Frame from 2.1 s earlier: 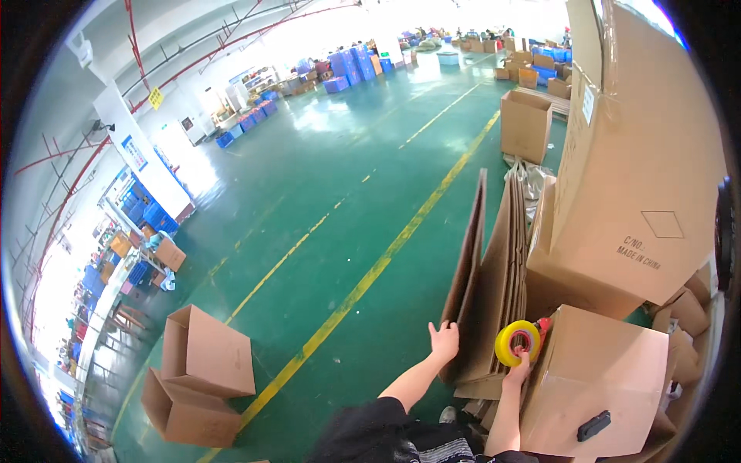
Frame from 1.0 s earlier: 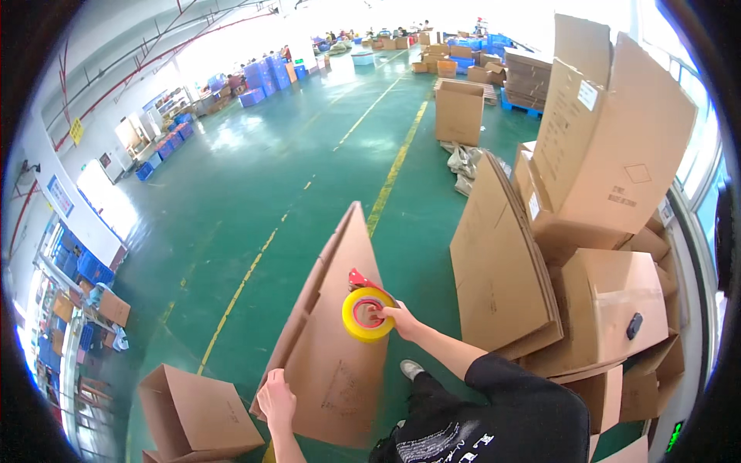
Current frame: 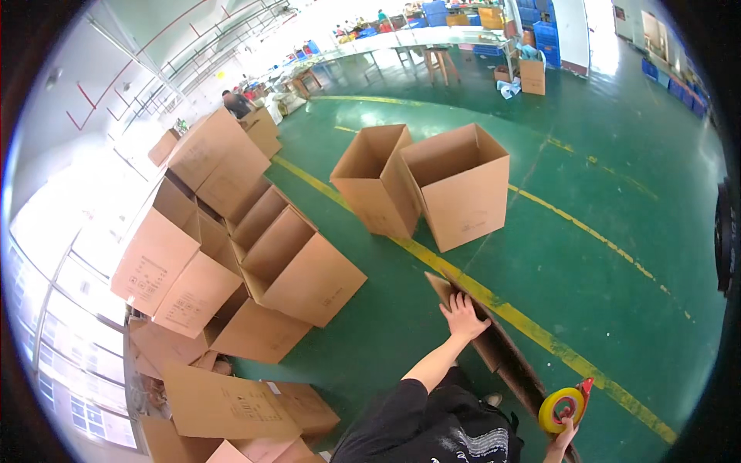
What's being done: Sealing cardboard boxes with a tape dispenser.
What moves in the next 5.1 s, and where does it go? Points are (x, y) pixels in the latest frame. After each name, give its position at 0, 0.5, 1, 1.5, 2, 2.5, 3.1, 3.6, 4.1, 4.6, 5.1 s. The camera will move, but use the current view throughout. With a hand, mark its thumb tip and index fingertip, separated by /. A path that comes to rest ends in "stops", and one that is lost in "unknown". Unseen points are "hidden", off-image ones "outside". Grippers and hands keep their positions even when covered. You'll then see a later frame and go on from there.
brown cardboard box: (500, 353) (522, 348) (540, 324) (550, 319) (557, 328) (540, 308) (538, 314) (536, 317) (524, 318) (520, 325) (521, 323)
red tape dispenser with yellow tape roll: (565, 407) (600, 395) (622, 370) (602, 369) (588, 397) (570, 368) (569, 370) (580, 368) (566, 342) (525, 336) (533, 357)
left hand: (488, 319)/(464, 294) (497, 307)/(467, 298) (502, 281)/(493, 253) (505, 274)/(501, 245) (504, 267)/(515, 244) (485, 255)/(489, 245) (505, 290)/(509, 275) (501, 330)/(508, 300) (501, 332)/(505, 302) (504, 339)/(501, 310) (509, 348)/(502, 313)
right hand: (565, 419)/(568, 408) (601, 406)/(600, 400) (621, 369)/(621, 366) (602, 381)/(613, 376) (589, 406)/(597, 405) (566, 379)/(582, 378) (570, 385)/(583, 379) (581, 383)/(595, 371) (567, 355)/(579, 347) (528, 342)/(538, 336) (538, 364)/(548, 353)

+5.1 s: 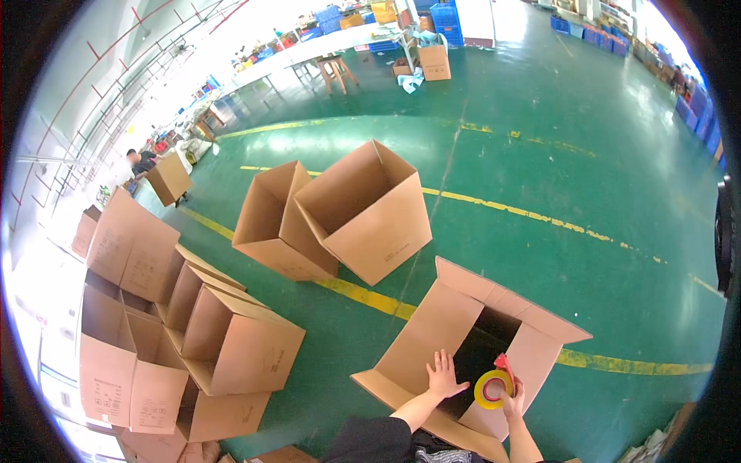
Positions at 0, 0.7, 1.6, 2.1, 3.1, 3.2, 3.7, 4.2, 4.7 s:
brown cardboard box: (472, 357) (472, 356) (465, 365) (461, 368) (469, 360) stops
red tape dispenser with yellow tape roll: (496, 385) (494, 383) (536, 312) (495, 348) (510, 349) (512, 350) (522, 379) (519, 378) (514, 382)
left hand: (467, 385)/(449, 353) (474, 404)/(454, 367) (474, 404)/(454, 365) (452, 392)/(437, 367) (478, 351)/(473, 332) (476, 356)/(472, 336) (472, 358)/(470, 338) (449, 356)/(427, 332) (438, 353)/(416, 327)
right hand: (502, 392)/(512, 377) (503, 391)/(506, 378) (545, 315)/(540, 317) (502, 358)/(505, 348) (517, 356)/(517, 347) (518, 360)/(519, 351) (522, 390)/(533, 380) (519, 387)/(529, 376) (515, 391)/(528, 381)

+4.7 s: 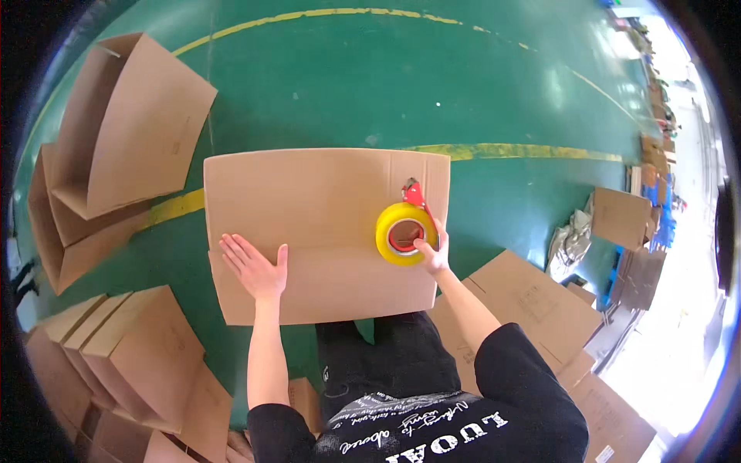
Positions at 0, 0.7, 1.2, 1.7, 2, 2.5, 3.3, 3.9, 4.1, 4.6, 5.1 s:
brown cardboard box: (326, 235) (329, 237) (328, 234) (331, 235) (331, 234) (330, 229) (329, 231) (322, 226) (323, 232) (328, 231) (301, 238)
red tape dispenser with yellow tape roll: (406, 228) (466, 212) (449, 218) (443, 220) (448, 216) (445, 216) (443, 210) (227, 238) (219, 234) (266, 236) (268, 237)
left hand: (284, 245)/(234, 234) (265, 232)/(221, 235) (259, 231)/(219, 236) (260, 234)/(222, 237) (259, 235)/(222, 239) (261, 231)/(224, 236) (314, 243)/(272, 236) (348, 254)/(334, 235) (355, 254)/(338, 235) (360, 254)/(349, 242) (232, 270)/(226, 263)
right hand: (415, 241)/(424, 219) (469, 227)/(473, 214) (451, 232)/(466, 219) (446, 233)/(460, 221) (449, 230)/(458, 215) (447, 230)/(460, 218) (447, 225)/(463, 209) (258, 251)/(242, 222) (247, 250)/(230, 222) (286, 244)/(268, 217) (289, 247)/(273, 222)

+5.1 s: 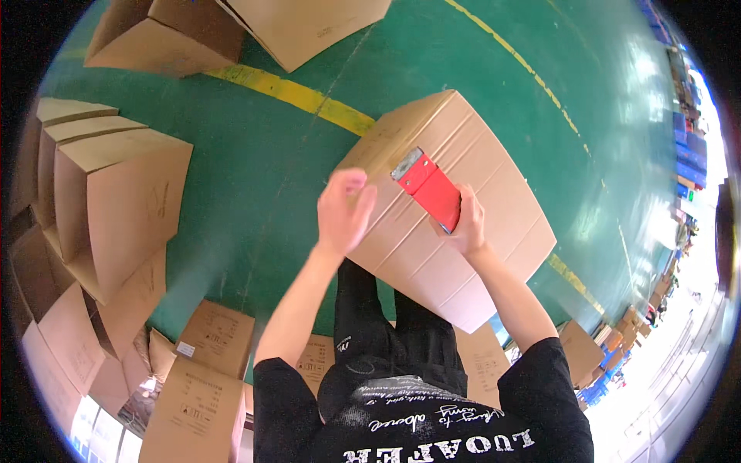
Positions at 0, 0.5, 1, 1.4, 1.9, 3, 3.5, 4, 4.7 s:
brown cardboard box: (452, 214) (452, 214) (452, 214) (452, 214) (452, 214) (463, 212) (456, 229) (449, 231) (470, 235)
red tape dispenser with yellow tape roll: (427, 191) (421, 190) (403, 182) (475, 238) (461, 238) (444, 230) (487, 282) (515, 310) (507, 295)
left hand: (375, 191)/(369, 180) (402, 146)/(402, 161) (371, 135)/(373, 143) (365, 125)/(359, 135) (357, 130)/(350, 139) (393, 215)/(412, 167) (377, 205)/(400, 161) (364, 196)/(386, 151) (408, 251)/(442, 208)
right hand: (435, 212)/(452, 185) (434, 213)/(449, 187) (428, 212)/(440, 183) (483, 257)/(495, 228) (472, 260)/(487, 232) (466, 258)/(474, 232) (494, 301)/(502, 285) (517, 329)/(529, 313) (513, 316)/(520, 298)

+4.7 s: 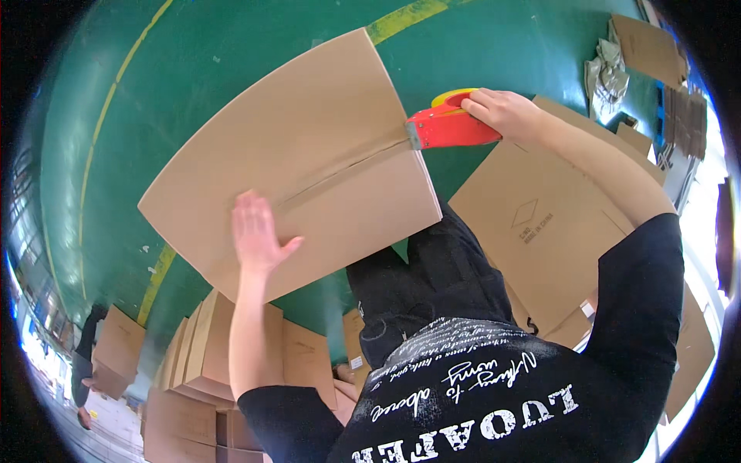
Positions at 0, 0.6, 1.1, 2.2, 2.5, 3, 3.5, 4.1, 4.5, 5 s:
brown cardboard box: (301, 174) (311, 170) hidden (318, 144) (264, 201) (276, 172) (281, 150) (255, 192) (233, 211) (232, 226)
red tape dispenser with yellow tape roll: (454, 122) (433, 130) (460, 115) (496, 133) (467, 173) (438, 205) (483, 198) (418, 240) (442, 154) (473, 238)
left hand: (299, 238)/(262, 196) (391, 189)/(364, 135) unknown
right hand: (496, 128)/(471, 108) (465, 131)/(450, 117) (484, 120)/(472, 105) (498, 147)/(503, 126) (486, 179)/(481, 168) (466, 217)/(441, 186) (482, 219)/(480, 199) (445, 244)/(421, 216) (459, 172)/(441, 149) (496, 248)/(513, 214)

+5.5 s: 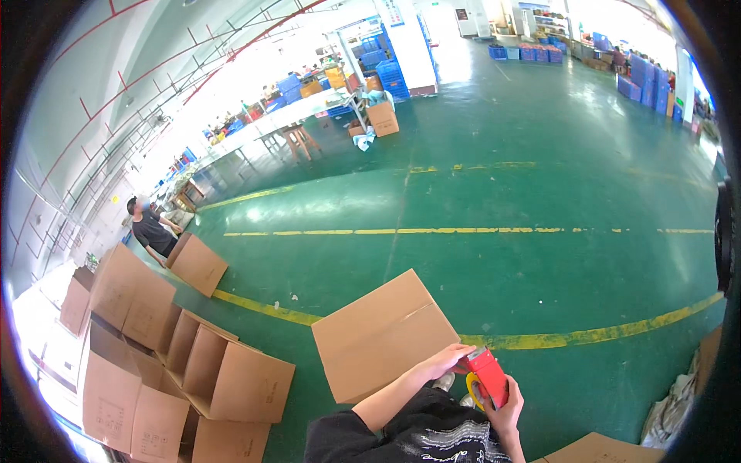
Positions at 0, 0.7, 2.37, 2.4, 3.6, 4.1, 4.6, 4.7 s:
brown cardboard box: (384, 336) (384, 336) (384, 336) (384, 336) (400, 335) (401, 319) (405, 323) (405, 325)
red tape dispenser with yellow tape roll: (485, 377) (444, 352) (440, 334) stops
left hand: (474, 346)/(478, 355) (432, 335)/(434, 339) (401, 264)/(401, 264) (402, 264)/(401, 264) (410, 287)/(409, 287) (401, 275)/(406, 274) (405, 282)/(410, 275) (405, 283)/(409, 276)
right hand: (489, 397)/(505, 377) (451, 375)/(463, 348) (442, 348)/(453, 328) (442, 348)/(453, 328) (442, 350)/(455, 331) (441, 349)/(455, 332) (446, 352)/(456, 334) (448, 353)/(456, 334)

